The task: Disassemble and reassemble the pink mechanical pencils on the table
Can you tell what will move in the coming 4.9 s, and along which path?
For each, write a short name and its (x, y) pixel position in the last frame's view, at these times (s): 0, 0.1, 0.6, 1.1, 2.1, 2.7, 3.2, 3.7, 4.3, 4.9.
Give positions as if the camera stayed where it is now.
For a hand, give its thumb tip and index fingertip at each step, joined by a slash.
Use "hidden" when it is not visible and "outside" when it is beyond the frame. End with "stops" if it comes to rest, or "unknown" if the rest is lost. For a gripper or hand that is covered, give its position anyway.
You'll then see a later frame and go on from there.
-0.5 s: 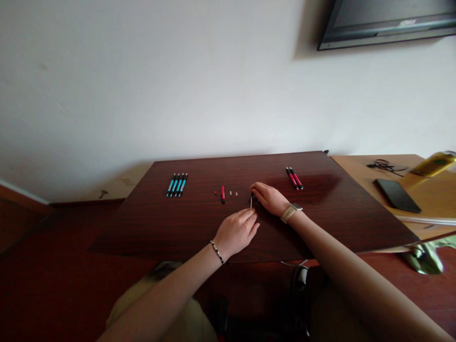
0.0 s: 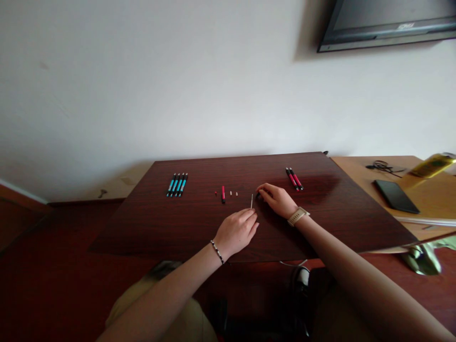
thin white refill tube: (252, 201) (252, 201) (252, 202) (256, 204) (260, 212) (259, 218) (259, 208) hidden hidden (266, 201)
left hand: (258, 224)/(259, 218) (258, 224)/(259, 218) (258, 224)/(259, 218) (260, 226)/(262, 220) (261, 229)/(270, 225) (261, 226)/(261, 202) (257, 223)/(260, 203) (257, 221)/(260, 210) (228, 193)/(229, 190) (232, 189)/(234, 190)
right hand: (260, 191)/(257, 192) (261, 189)/(258, 190) (257, 185)/(257, 191) (258, 183)/(261, 191) (256, 203)/(264, 212) (254, 203)/(257, 210) (254, 198)/(257, 205) (263, 193)/(263, 186) (262, 187)/(263, 182) (267, 183)/(267, 181)

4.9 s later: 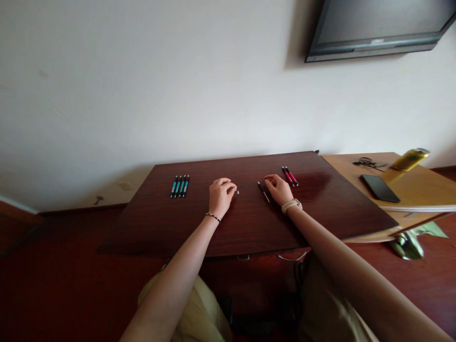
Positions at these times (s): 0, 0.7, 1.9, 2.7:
small white plastic plunger: (237, 193) (237, 209) hidden hidden
left hand: (235, 187)/(236, 188) (237, 189)/(238, 190) (222, 193)/(224, 196) (231, 229)/(233, 231)
right hand: (266, 181)/(265, 179) (266, 182)/(264, 180) (255, 220)/(251, 218) (233, 234)/(231, 229)

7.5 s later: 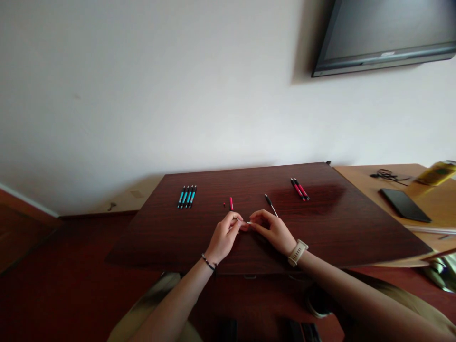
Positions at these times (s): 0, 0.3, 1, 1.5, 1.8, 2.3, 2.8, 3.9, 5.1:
left hand: (242, 222)/(243, 223) (243, 221)/(242, 222) (246, 223)/(247, 224) (247, 224)/(249, 223) (243, 220)/(246, 219) (247, 225)/(247, 217) (247, 227)/(248, 218) (246, 228)/(250, 221) (249, 228)/(252, 218)

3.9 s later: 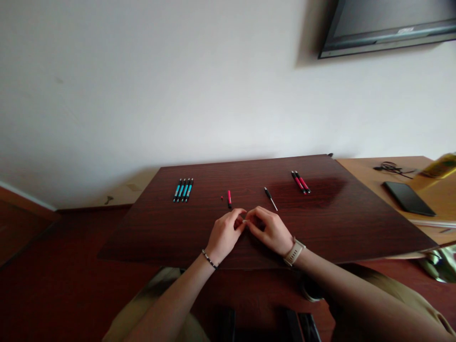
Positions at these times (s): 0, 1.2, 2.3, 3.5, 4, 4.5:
pink pencil barrel: (229, 198) (229, 198) (234, 198) (248, 207) (247, 208) (244, 213)
left hand: (244, 223)/(248, 216) (247, 223)/(249, 213) (235, 214)/(241, 212) (238, 211)/(241, 213) (239, 212)/(242, 209) (244, 216)/(247, 214)
right hand: (249, 224)/(248, 224) (249, 218)/(248, 219) (261, 205)/(256, 202) (261, 205)/(254, 203) (259, 207)/(250, 199) (251, 213)/(245, 209)

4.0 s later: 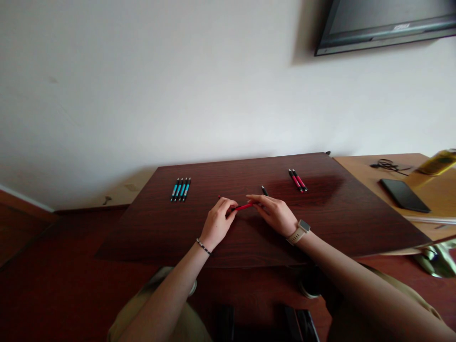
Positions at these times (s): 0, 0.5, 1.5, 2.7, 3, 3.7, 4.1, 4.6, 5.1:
pink pencil barrel: (244, 206) (241, 211) (225, 198) (245, 208) (245, 208) (253, 206) (254, 206) (253, 206) (244, 204)
left hand: (236, 211)/(239, 208) (241, 215)/(244, 213) (230, 200)/(233, 200) (248, 214)/(251, 215) (247, 215)/(250, 214) (255, 212)/(257, 213) (254, 212)/(257, 212) (252, 211)/(257, 210) (246, 206)/(250, 203)
right hand: (256, 205)/(246, 197) (247, 212)/(242, 208) (267, 195)/(263, 189) (259, 193)/(258, 192) (262, 194)/(261, 193) (257, 201)/(255, 198) (265, 194)/(258, 190) (264, 198)/(256, 197) (261, 202)/(256, 192)

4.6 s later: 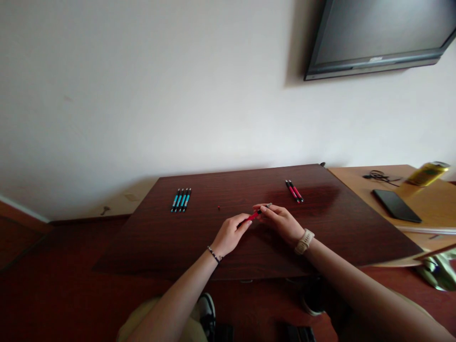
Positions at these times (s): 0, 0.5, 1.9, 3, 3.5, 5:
black pencil grip with silver tip: (264, 209) (262, 207) (255, 210) stops
pink pencil barrel: (252, 217) (244, 215) stops
left hand: (252, 221)/(256, 220) (246, 217)/(249, 213) (240, 211)/(243, 211) (240, 212)/(243, 212) (240, 212)/(243, 212) (243, 213)/(247, 214)
right hand: (263, 209)/(256, 208) (260, 212)/(255, 203) (256, 218)/(254, 201) (260, 210)/(259, 197) (259, 213)/(260, 196) (257, 214)/(259, 210)

